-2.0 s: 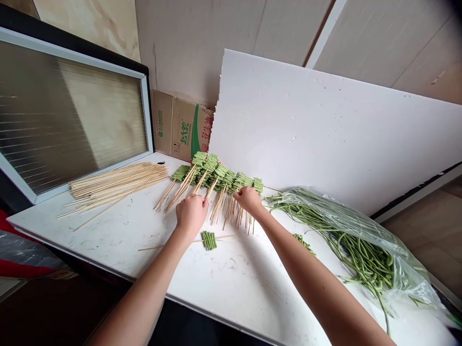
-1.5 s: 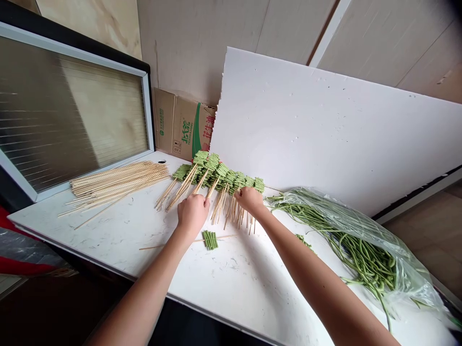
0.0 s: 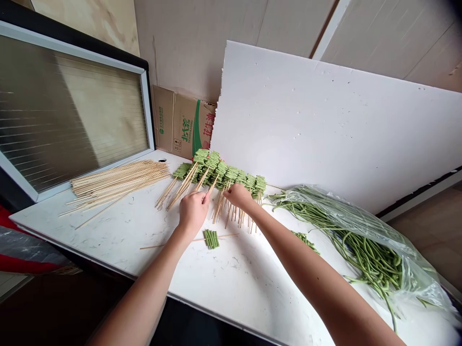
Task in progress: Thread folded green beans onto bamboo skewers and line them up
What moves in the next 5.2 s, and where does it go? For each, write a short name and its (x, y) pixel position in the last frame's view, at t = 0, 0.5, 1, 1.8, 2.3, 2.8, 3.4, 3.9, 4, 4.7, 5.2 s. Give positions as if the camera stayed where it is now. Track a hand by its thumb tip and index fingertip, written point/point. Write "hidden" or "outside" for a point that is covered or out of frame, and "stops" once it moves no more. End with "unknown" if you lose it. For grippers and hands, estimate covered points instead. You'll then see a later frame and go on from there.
bamboo skewer threaded with green beans: hidden (229, 180) (220, 177) (251, 177) (259, 185) (258, 187) (260, 189) stops
left hand: (208, 194)/(206, 205) (209, 197)/(207, 204) (212, 198)/(209, 204) (208, 198)/(207, 205) (207, 196)/(205, 202) (207, 196)/(204, 201) (215, 200)/(211, 204) (228, 202)/(224, 203) (224, 200)/(223, 202) (222, 195)/(220, 195) (227, 198)/(221, 194)
right hand: (227, 193)/(230, 198) (221, 184)/(225, 195) (216, 184)/(218, 192) (249, 184)/(257, 190) (260, 193)/(268, 199) (251, 196)/(255, 203) (266, 192)/(271, 205) (283, 223)/(285, 243) (286, 226)/(287, 246) (301, 230)/(299, 250) (300, 233)/(300, 253)

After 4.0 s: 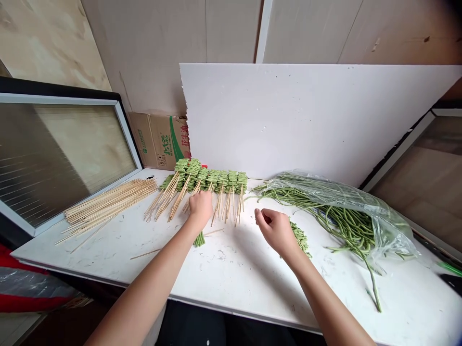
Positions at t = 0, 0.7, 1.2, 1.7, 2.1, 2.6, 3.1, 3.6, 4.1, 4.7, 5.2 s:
left hand: (205, 200)/(207, 202) (204, 197)/(203, 197) (212, 198)/(206, 196) (204, 192)/(203, 191) (209, 191)/(203, 192) (209, 191)/(204, 190) (209, 193)/(205, 189) (212, 193)/(205, 188) (210, 193)/(207, 190) (209, 192)/(208, 190) (212, 190)/(207, 190)
right hand: (255, 210)/(260, 227) (269, 211)/(272, 229) (268, 213)/(272, 231) (266, 214)/(270, 232) (266, 215)/(270, 233) (266, 214)/(271, 233) (266, 215)/(272, 234) (265, 215)/(273, 234) (263, 216)/(270, 235) (263, 215)/(268, 233) (257, 218)/(261, 235)

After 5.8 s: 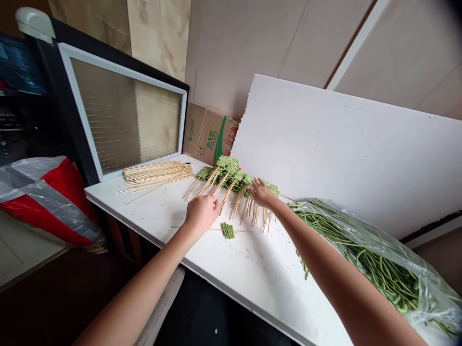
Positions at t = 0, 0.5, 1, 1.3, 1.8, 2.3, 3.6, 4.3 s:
right hand: (247, 186)/(250, 182) (238, 180)/(241, 177) (235, 180)/(239, 183) (238, 174)/(239, 176) (230, 177)/(232, 177) (227, 176)/(233, 179) (375, 233)/(373, 217) (374, 230)/(365, 219)

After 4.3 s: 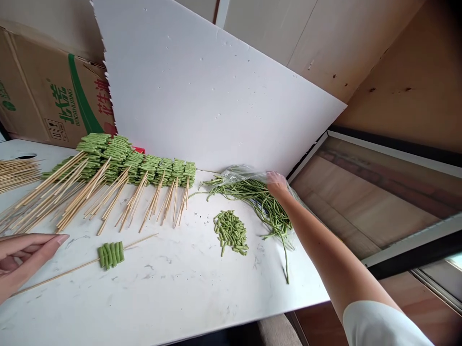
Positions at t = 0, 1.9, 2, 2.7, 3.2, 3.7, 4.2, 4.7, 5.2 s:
long green bean: hidden hidden (267, 191) (259, 189) (108, 275) (108, 272) outside outside outside
right hand: (270, 180)/(265, 172) (269, 187)/(266, 191) (273, 189)/(271, 194) (298, 199)/(289, 195) outside/(143, 264) (189, 294)/(187, 279) (175, 318)/(176, 301) (186, 315)/(179, 313) (188, 314)/(175, 337)

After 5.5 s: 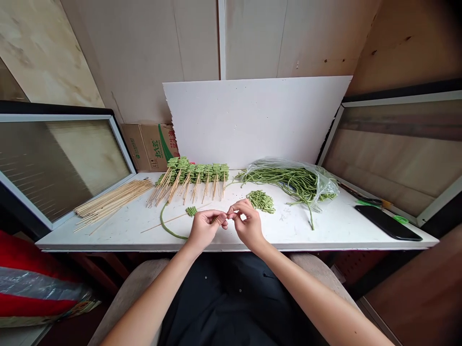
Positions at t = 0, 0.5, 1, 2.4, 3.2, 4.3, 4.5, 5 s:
left hand: (230, 214)/(228, 219) (227, 213)/(227, 219) (222, 215)/(229, 220) (221, 212)/(223, 206) (224, 214)/(221, 209) (221, 215)/(224, 213) (223, 218)/(223, 211) (223, 216)/(222, 215)
right hand: (233, 211)/(229, 218) (225, 212)/(227, 217) (232, 213)/(227, 218) (258, 196)/(258, 195) (225, 209)/(223, 207) (229, 216)/(231, 217) (227, 221)/(226, 214) (225, 214)/(226, 214)

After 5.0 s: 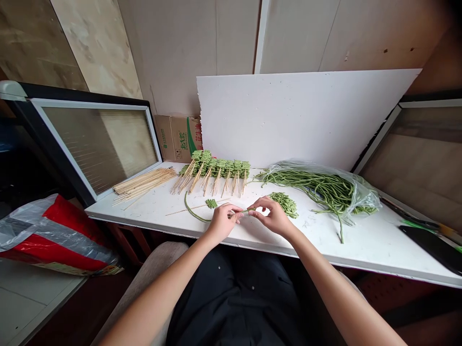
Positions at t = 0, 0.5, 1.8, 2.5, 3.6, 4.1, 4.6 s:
long green bean: (206, 221) (208, 213) (209, 217) (209, 218) (212, 221) stops
left hand: (244, 213)/(243, 212) (244, 213)/(247, 216) (241, 212)/(244, 218) (239, 215)/(242, 206) (245, 216)/(247, 222) (241, 218)/(247, 210) (244, 216)/(244, 208)

